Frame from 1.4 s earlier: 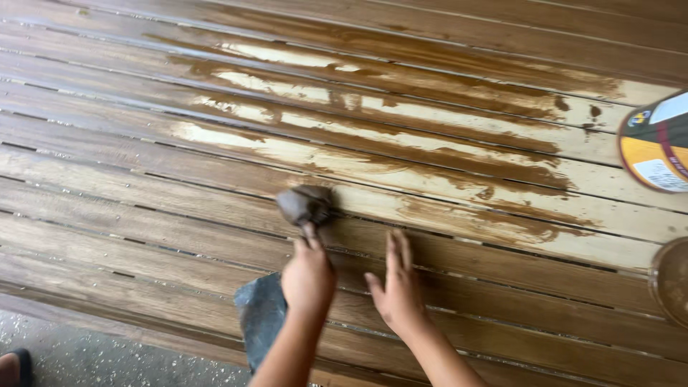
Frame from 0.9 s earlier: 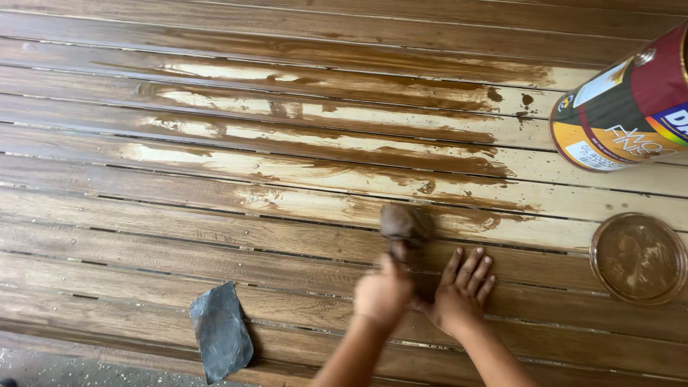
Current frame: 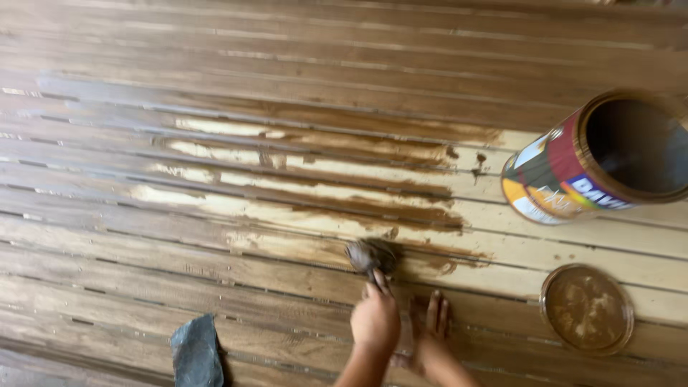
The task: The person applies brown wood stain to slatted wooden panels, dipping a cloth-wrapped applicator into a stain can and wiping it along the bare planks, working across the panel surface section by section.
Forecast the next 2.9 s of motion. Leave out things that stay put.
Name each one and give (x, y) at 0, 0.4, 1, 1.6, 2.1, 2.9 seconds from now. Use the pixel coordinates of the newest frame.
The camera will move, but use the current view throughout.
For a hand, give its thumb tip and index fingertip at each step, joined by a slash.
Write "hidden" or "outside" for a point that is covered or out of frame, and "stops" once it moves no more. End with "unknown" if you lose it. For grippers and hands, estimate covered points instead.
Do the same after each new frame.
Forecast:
stain-soaked cloth applicator: (372, 257) (342, 252) (385, 259) (360, 232) (316, 215) (448, 235)
left hand: (382, 305)/(369, 271) (332, 292)/(326, 268) (380, 299)/(375, 274) (349, 256)/(345, 236) (308, 238)/(297, 218) (452, 277)/(426, 241)
right hand: (389, 356)/(426, 298) (465, 333)/(486, 291) (481, 315)/(499, 266) (491, 292)/(507, 237) (509, 293)/(530, 238) (523, 315)/(540, 268)

